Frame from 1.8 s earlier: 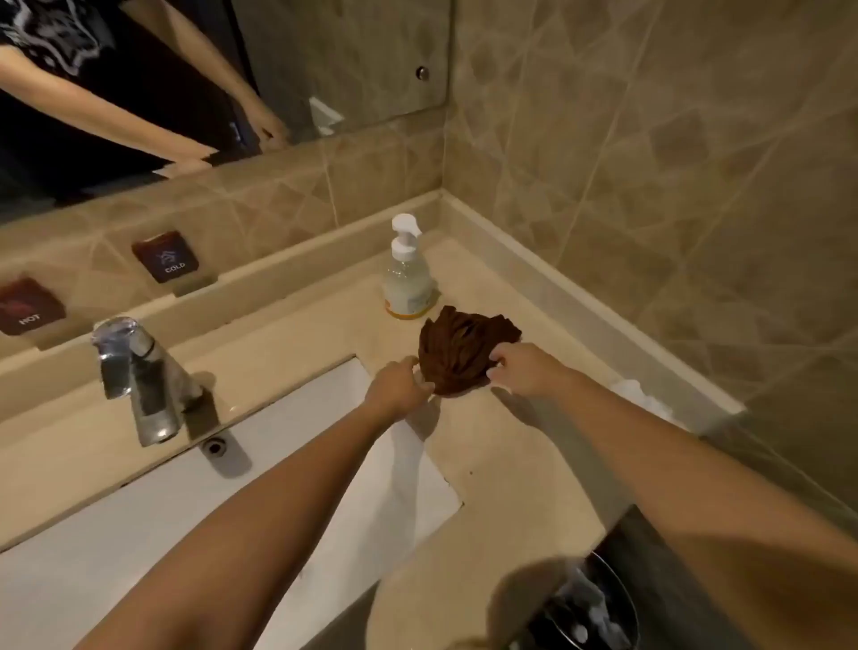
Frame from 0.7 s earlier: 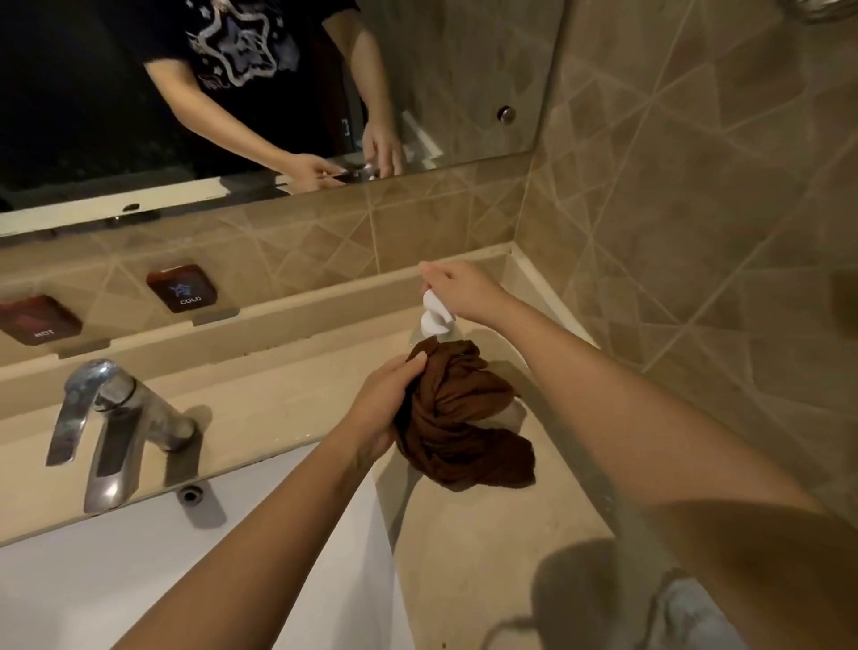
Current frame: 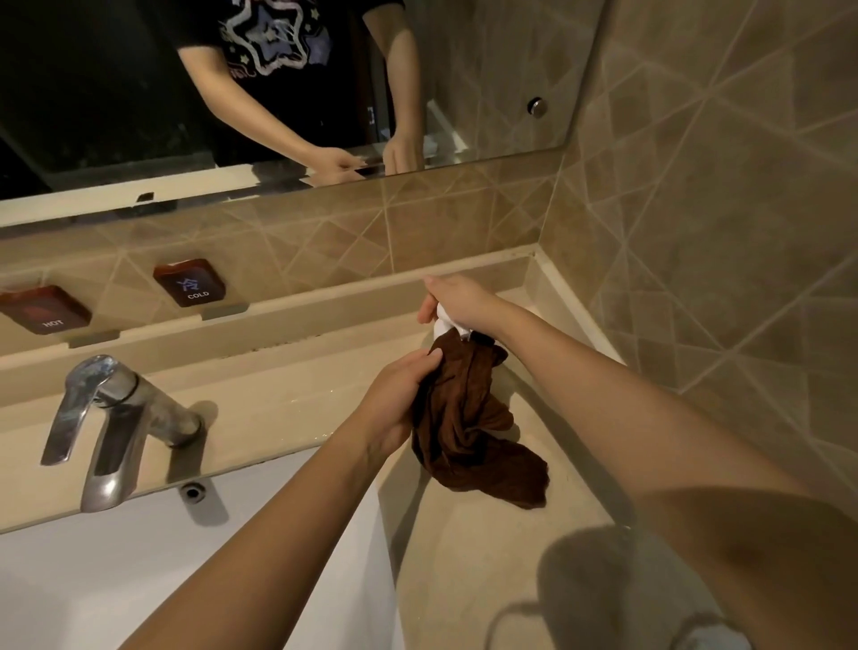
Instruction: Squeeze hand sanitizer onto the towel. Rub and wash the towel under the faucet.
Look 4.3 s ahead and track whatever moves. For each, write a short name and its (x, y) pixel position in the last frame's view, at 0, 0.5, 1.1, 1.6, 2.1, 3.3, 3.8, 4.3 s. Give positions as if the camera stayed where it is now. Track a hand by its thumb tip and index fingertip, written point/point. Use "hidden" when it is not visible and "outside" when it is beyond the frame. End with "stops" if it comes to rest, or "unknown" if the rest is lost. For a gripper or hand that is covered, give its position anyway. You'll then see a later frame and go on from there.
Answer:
brown towel: (466, 422) (467, 425) (471, 433) (450, 442) (284, 450) outside outside outside
left hand: (443, 352)/(462, 356) (450, 359)/(469, 351) (453, 367)/(471, 353) (406, 381)/(432, 365) (191, 383)/(175, 365) outside outside/(61, 527) (38, 524)/(102, 536)
right hand: (431, 277)/(423, 321) (436, 282)/(429, 327) (433, 250)/(422, 313) (462, 387)/(461, 419) (347, 542)/(348, 479) outside outside (25, 517)/(21, 581)

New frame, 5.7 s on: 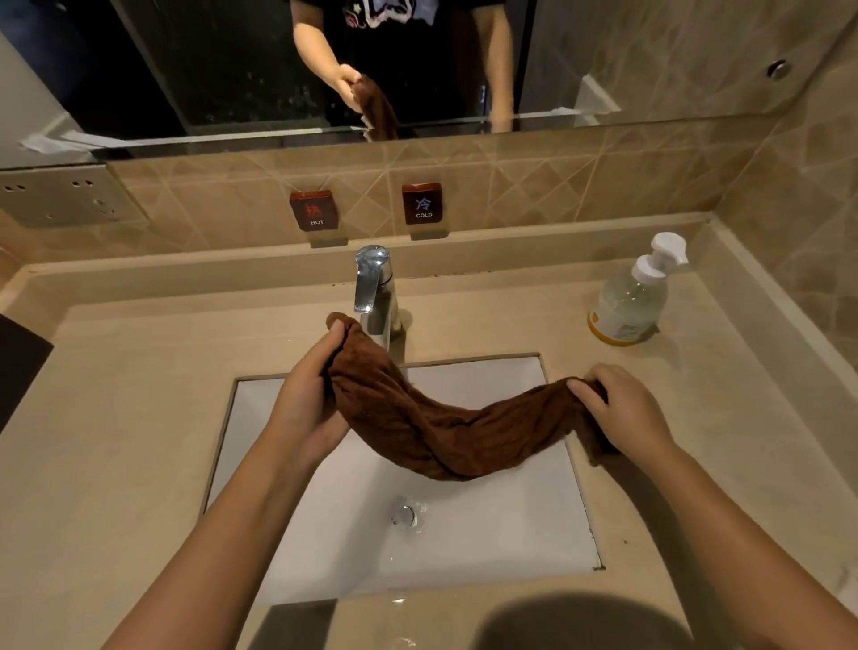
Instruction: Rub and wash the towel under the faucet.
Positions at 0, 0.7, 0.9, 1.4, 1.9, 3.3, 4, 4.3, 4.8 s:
brown towel: (453, 437) (385, 448) (379, 460) (405, 423) (405, 393) (411, 439) (423, 417) (408, 382) (415, 384)
left hand: (345, 322)/(367, 332) (381, 326)/(409, 358) (359, 303)/(397, 329) (382, 339)/(412, 360) (394, 362)/(400, 330) (388, 302)/(417, 330) (414, 318)/(442, 333) (361, 295)/(390, 309) (417, 350)/(419, 333)
right hand: (571, 380)/(587, 397) (384, 293)/(388, 332) (355, 315)/(358, 362) (412, 310)/(414, 322) (420, 284)/(429, 296) (402, 286)/(403, 323) (431, 274)/(418, 305) (474, 275)/(433, 291) (424, 320)/(396, 290)

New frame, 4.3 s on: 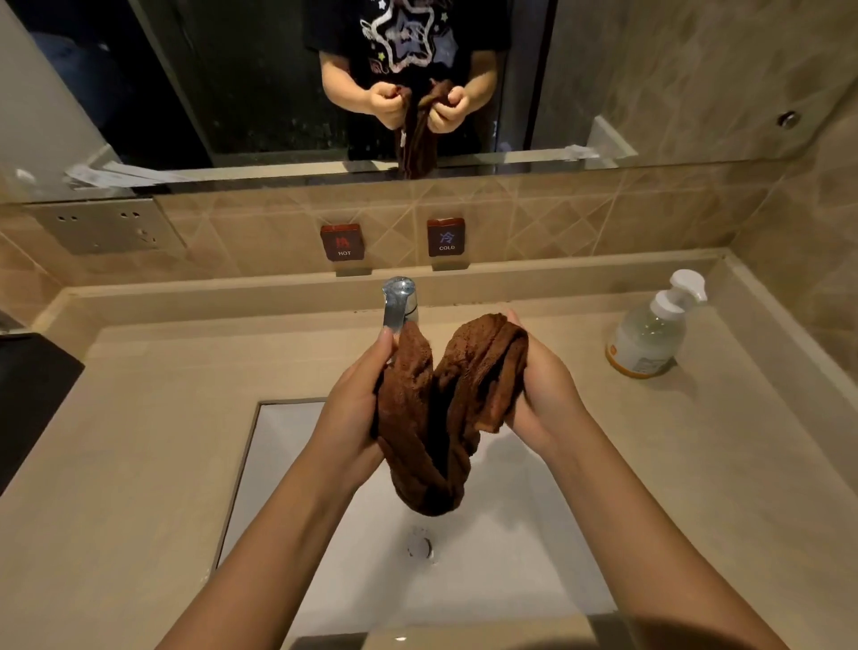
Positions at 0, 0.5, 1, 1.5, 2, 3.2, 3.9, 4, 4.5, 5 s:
brown towel: (440, 413) (447, 416) (427, 412) (435, 472) (417, 493) (431, 416) (431, 435) (435, 462) (407, 481) (427, 475)
left hand: (399, 329)/(425, 342) (450, 382)/(449, 364) (401, 343)/(436, 352) (415, 333)/(449, 364) (414, 348)/(430, 374) (453, 340)/(456, 327) (403, 328)/(422, 356) (414, 332)/(441, 363) (408, 335)/(428, 365) (416, 339)/(443, 373)
right hand: (504, 310)/(464, 325) (458, 354)/(431, 324) (477, 328)/(488, 355) (435, 317)/(425, 377) (399, 334)/(397, 377) (422, 331)/(419, 279) (402, 350)/(424, 395) (415, 327)/(419, 376) (381, 365)/(385, 384) (418, 330)/(414, 375)

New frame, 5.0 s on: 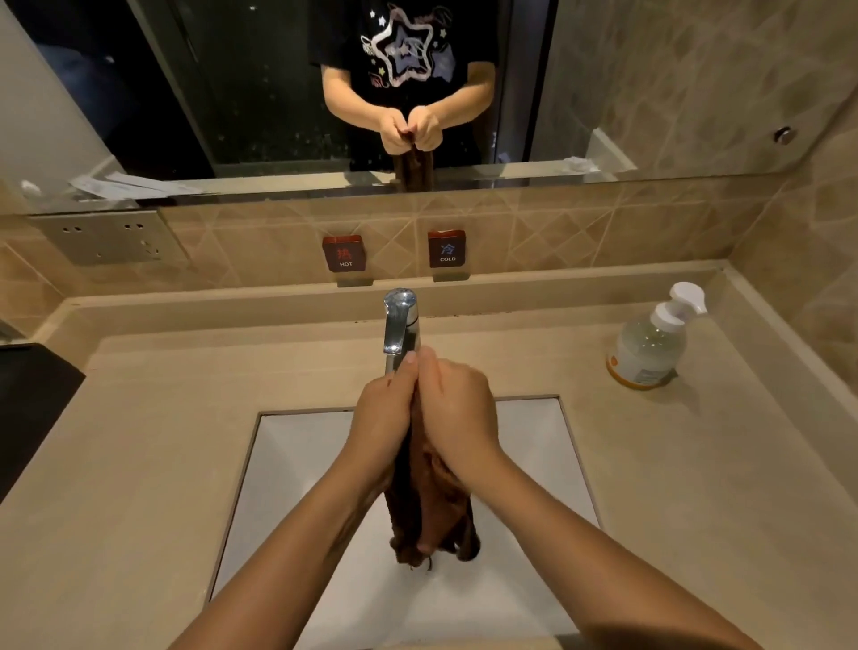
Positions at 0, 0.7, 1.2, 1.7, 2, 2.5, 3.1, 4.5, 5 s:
brown towel: (429, 489) (434, 425) (417, 435) (435, 477) (429, 455) (399, 479) (408, 489) (381, 476) (401, 483)
left hand: (418, 352)/(445, 386) (364, 365)/(406, 369) (417, 387)/(404, 387) (371, 391)/(398, 382) (351, 367)/(361, 387) (394, 382)/(426, 385) (384, 339)/(427, 377) (394, 420)/(404, 419) (397, 407)/(417, 416)
right hand: (420, 344)/(415, 388) (455, 329)/(423, 359) (445, 349)/(432, 360) (445, 351)/(428, 358) (455, 350)/(463, 377) (397, 382)/(403, 416) (416, 343)/(404, 382) (407, 374)/(395, 398) (395, 301)/(372, 321)

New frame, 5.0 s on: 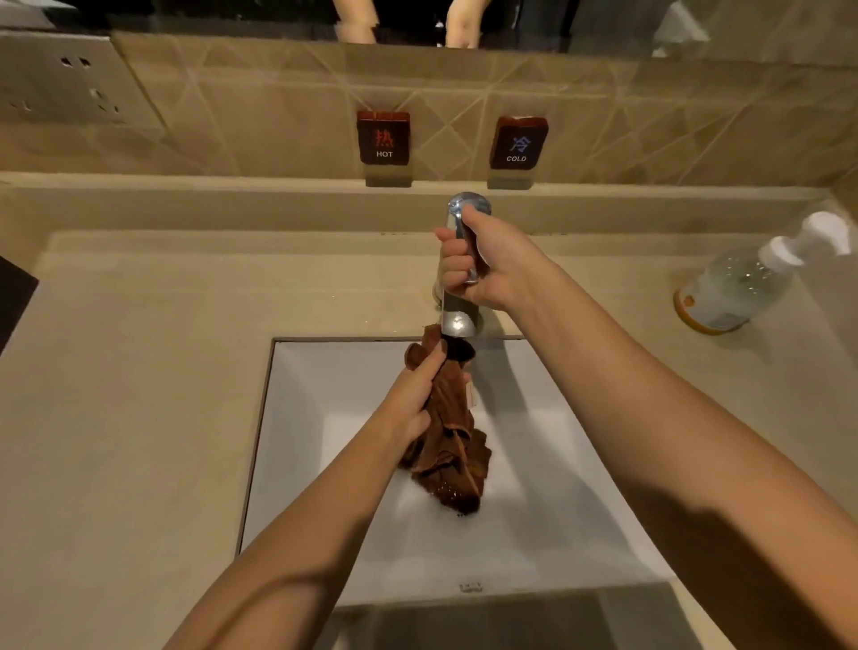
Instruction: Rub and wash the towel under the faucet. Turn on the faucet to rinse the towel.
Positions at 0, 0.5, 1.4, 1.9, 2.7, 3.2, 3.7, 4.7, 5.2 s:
brown towel: (449, 426) (452, 429) (451, 440) (451, 446) (451, 442) (461, 441) (473, 432) (460, 448) (458, 450)
left hand: (446, 342)/(466, 352) (457, 356)/(469, 361) (469, 374)/(482, 396) (463, 392)/(472, 395) (433, 374)/(464, 376) (444, 363)/(463, 363) (429, 369)/(447, 390) (438, 358)/(456, 376) (439, 355)/(468, 372)
right hand: (465, 209)/(439, 235) (466, 203)/(455, 230) (454, 208)/(458, 221) (463, 204)/(454, 228) (449, 410)/(445, 390) (469, 378)/(445, 384) (466, 422)/(465, 401) (440, 387)/(443, 393) (446, 373)/(442, 388)

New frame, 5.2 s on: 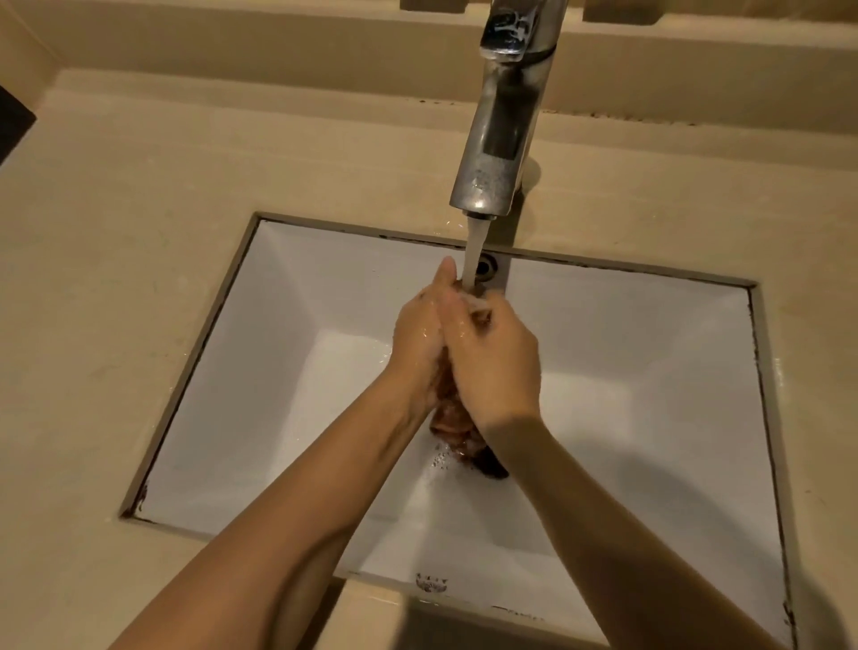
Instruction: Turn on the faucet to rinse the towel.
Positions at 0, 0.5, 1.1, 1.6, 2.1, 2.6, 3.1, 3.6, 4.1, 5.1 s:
brown towel: (456, 395) (460, 356) (453, 343) (451, 364) (456, 348) (453, 330) (464, 357) (450, 344) (451, 360) (459, 333)
left hand: (455, 261)/(492, 290) (437, 303)/(470, 318) (441, 262)/(465, 296) (443, 288)/(467, 306) (424, 287)/(461, 297) (383, 279)/(396, 282) (450, 258)/(480, 284) (434, 241)/(462, 283) (469, 246)/(472, 250) (440, 279)/(433, 286)
right hand: (456, 284)/(450, 306) (470, 263)/(446, 273) (418, 317)/(456, 291) (450, 268)/(435, 308) (497, 293)/(482, 295) (503, 272)/(509, 275) (489, 257)/(465, 281) (471, 256)/(452, 287) (460, 256)/(449, 266) (460, 286)/(460, 296)

